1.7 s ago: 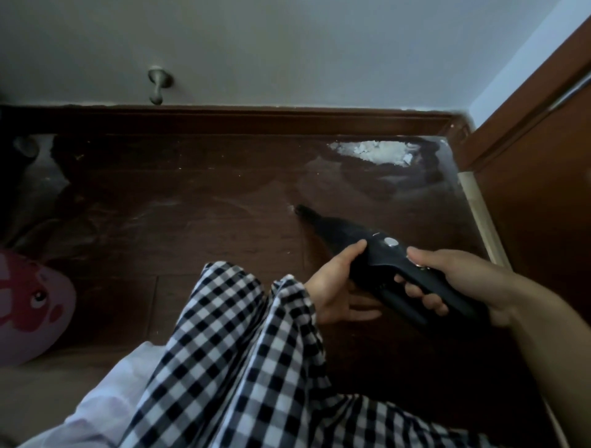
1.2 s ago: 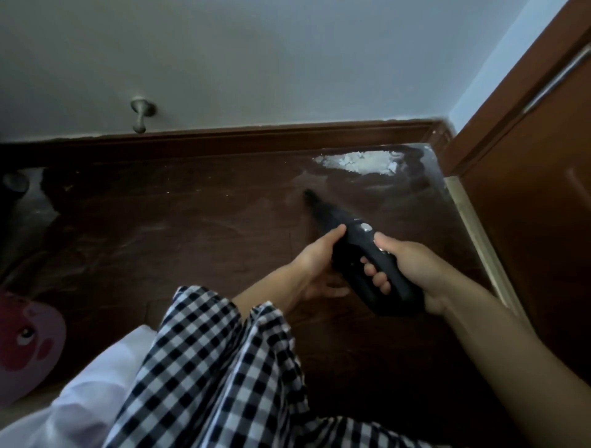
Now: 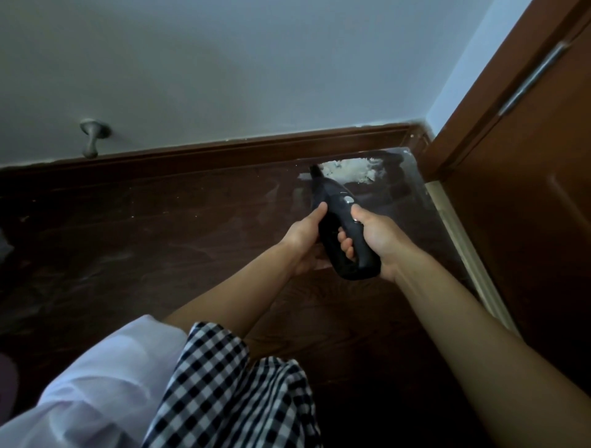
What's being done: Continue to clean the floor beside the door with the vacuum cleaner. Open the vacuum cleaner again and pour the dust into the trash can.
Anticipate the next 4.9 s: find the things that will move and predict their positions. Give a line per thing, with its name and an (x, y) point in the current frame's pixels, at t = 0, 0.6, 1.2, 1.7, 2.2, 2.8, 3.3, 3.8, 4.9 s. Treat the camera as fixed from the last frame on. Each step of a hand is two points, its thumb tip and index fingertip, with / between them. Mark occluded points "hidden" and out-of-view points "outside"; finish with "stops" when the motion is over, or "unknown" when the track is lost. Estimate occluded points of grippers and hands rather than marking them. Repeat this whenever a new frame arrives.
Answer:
black vacuum motor body with handle: (349, 236) (326, 252) (345, 264) (320, 270) (297, 292) (294, 313) (284, 314) (280, 289) (293, 291)
dark vacuum dust cup with nozzle: (325, 188) (290, 204) (312, 213) (278, 214) (230, 219) (208, 245) (198, 245) (194, 247) (61, 221)
left hand: (326, 206)/(343, 226) (298, 225)/(319, 244) (316, 234)/(334, 258) (288, 240)/(309, 260) (255, 234)/(269, 245) (240, 252)/(244, 255) (218, 240)/(217, 245) (185, 224)/(211, 235) (8, 191)/(58, 189)
right hand: (348, 206)/(332, 230) (319, 222)/(307, 250) (338, 235)/(324, 263) (313, 248)/(300, 275) (283, 280)/(270, 308) (264, 288)/(273, 328) (253, 288)/(265, 333) (264, 284)/(278, 321) (252, 287)/(269, 284)

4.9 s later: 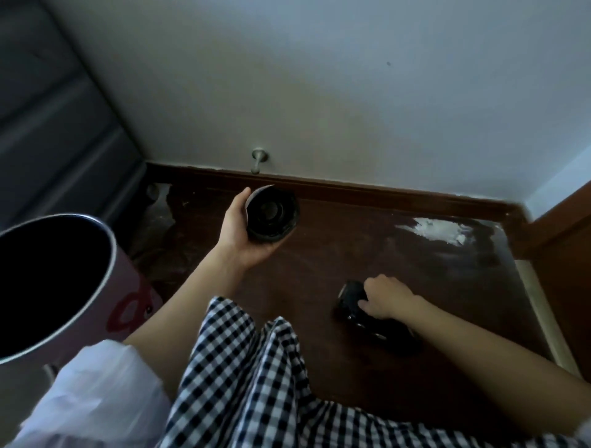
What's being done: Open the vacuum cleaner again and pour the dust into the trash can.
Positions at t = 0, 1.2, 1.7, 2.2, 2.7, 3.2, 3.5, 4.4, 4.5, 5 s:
dark vacuum dust cup with nozzle: (271, 213) (200, 184) (311, 184) (318, 167) (282, 169) (288, 183) (286, 188) (295, 191) (293, 185) (289, 191)
pink trash can: (65, 291) (193, 250) (320, 228) stops
white cone filter with black rim: (272, 212) hidden hidden (330, 184) (324, 212) (314, 222) (331, 234) (331, 237) (333, 234) (337, 228)
left hand: (253, 189)/(277, 194) (201, 170)/(227, 183) (304, 163)/(328, 173) (305, 157)/(335, 160) (287, 166)/(292, 172) (303, 205)/(281, 176) (302, 204)/(281, 176) (321, 203)/(302, 184) (311, 198)/(294, 178) (308, 203)/(288, 188)
right hand: (356, 299)/(369, 301) (262, 225)/(262, 217) (380, 178)/(376, 181) (319, 184)/(319, 180) (324, 220)/(332, 216) (319, 230)/(326, 224) (329, 235)/(328, 227) (333, 234)/(336, 230) (336, 231)/(340, 230) (332, 222)/(344, 224)

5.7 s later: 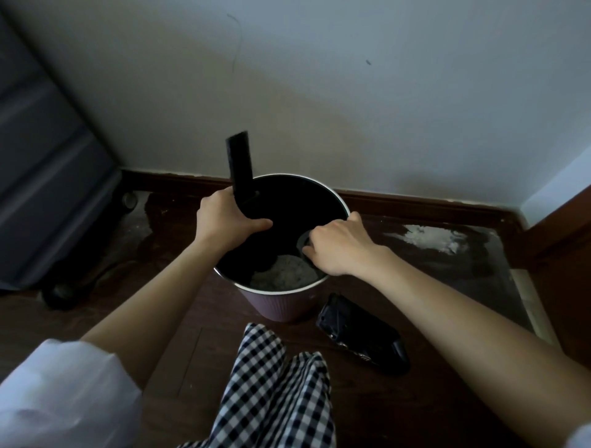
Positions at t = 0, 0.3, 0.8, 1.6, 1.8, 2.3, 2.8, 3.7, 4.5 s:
dark vacuum dust cup with nozzle: (249, 211) (247, 206) (236, 180) (244, 159) (263, 170) (293, 178) (296, 171) (298, 177) (320, 196)
white cone filter with black rim: (305, 245) (303, 245) (307, 227) (306, 179) (307, 171) (316, 186) (304, 178) (299, 187) hidden
left hand: (272, 218)/(248, 200) (272, 216)/(246, 198) (225, 156)/(218, 169) (213, 133)/(251, 135) (237, 137)/(285, 149) (274, 153)/(326, 166) (275, 150)/(327, 163) (300, 148)/(329, 165) (298, 167)/(336, 182)
right hand: (299, 241)/(319, 248) (298, 242)/(320, 253) (303, 222)/(311, 233) (313, 170)/(307, 187) (311, 167)/(309, 184) (297, 179)/(299, 188) (289, 168)/(296, 176) (296, 187)/(282, 177) (355, 346)/(363, 343)

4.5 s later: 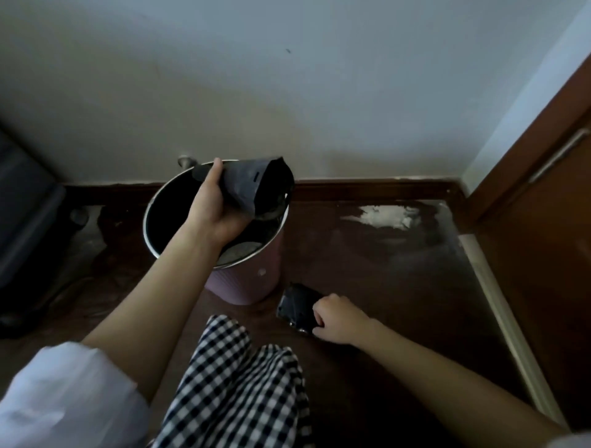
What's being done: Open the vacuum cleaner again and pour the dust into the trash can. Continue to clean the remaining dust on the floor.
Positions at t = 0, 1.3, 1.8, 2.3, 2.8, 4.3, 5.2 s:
black vacuum motor body with handle: (319, 316) (337, 210) (392, 213) (466, 235) (414, 290) (425, 284) (413, 252)
dark vacuum dust cup with nozzle: (251, 187) (253, 171) (299, 156) (395, 171) (380, 241) (389, 238) (386, 217)
left hand: (224, 161)/(265, 172) (239, 133)/(244, 151) (296, 135)/(285, 139) (401, 184)/(388, 210) (380, 259)/(384, 279) (395, 249)/(401, 274) (386, 226)/(397, 254)
right hand: (312, 329)/(320, 325) (323, 228)/(344, 233) (361, 230)/(385, 240) (417, 231)/(416, 243) (397, 279)/(383, 289) (413, 265)/(397, 284) (403, 234)/(388, 253)

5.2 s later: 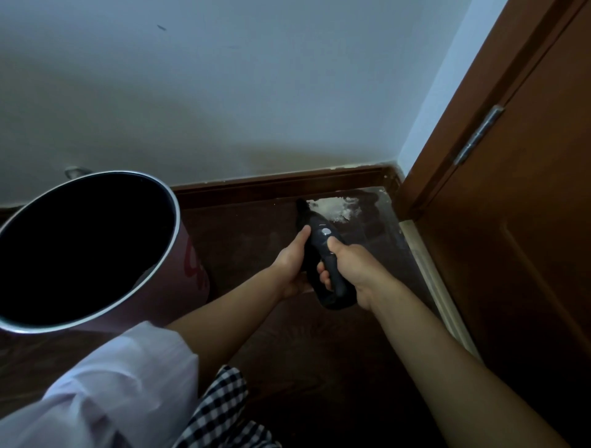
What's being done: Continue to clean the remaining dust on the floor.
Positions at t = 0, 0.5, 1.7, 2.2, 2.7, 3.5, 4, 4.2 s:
black vacuum motor body with handle: (330, 263) (341, 266) (374, 299) (380, 279) (377, 259) (360, 256) (356, 269) (362, 275)
dark vacuum dust cup with nozzle: (309, 219) (320, 220) (354, 245) (362, 230) (359, 215) (338, 214) (329, 223) (333, 229)
left hand: (312, 228)/(326, 258) (323, 230)/(337, 257) (355, 260)/(368, 281) (361, 245)/(373, 266) (356, 232)/(371, 251) (339, 227)/(354, 247) (330, 237)/(341, 253) (337, 243)/(345, 256)
right hand: (327, 237)/(314, 260) (339, 240)/(325, 261) (377, 270)/(361, 292) (383, 252)/(366, 271) (380, 233)/(365, 251) (361, 229)/(346, 249) (356, 240)/(339, 260) (360, 246)/(344, 267)

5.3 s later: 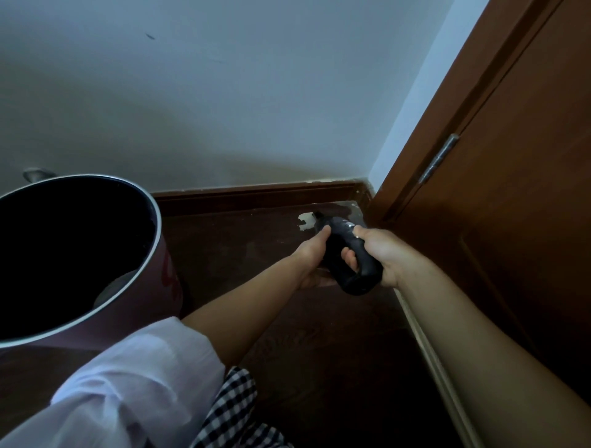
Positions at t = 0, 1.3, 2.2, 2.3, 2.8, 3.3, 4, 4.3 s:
black vacuum motor body with handle: (351, 255) (354, 270) (349, 286) (353, 291) (355, 280) (357, 251) (353, 256) (355, 259)
dark vacuum dust cup with nozzle: (327, 224) (328, 235) (317, 244) (317, 247) (337, 239) (352, 215) (336, 221) (345, 207)
left hand: (329, 227)/(340, 246) (331, 243)/(342, 257) (323, 256)/(327, 269) (326, 256)/(328, 272) (334, 253)/(341, 262) (338, 239)/(349, 244) (334, 239)/(351, 253) (333, 232)/(351, 253)
right hand: (349, 229)/(341, 244) (354, 241)/(341, 260) (347, 256)/(333, 280) (349, 261)/(335, 284) (357, 252)/(341, 269) (363, 228)/(355, 240) (355, 231)/(340, 248) (361, 235)/(341, 253)

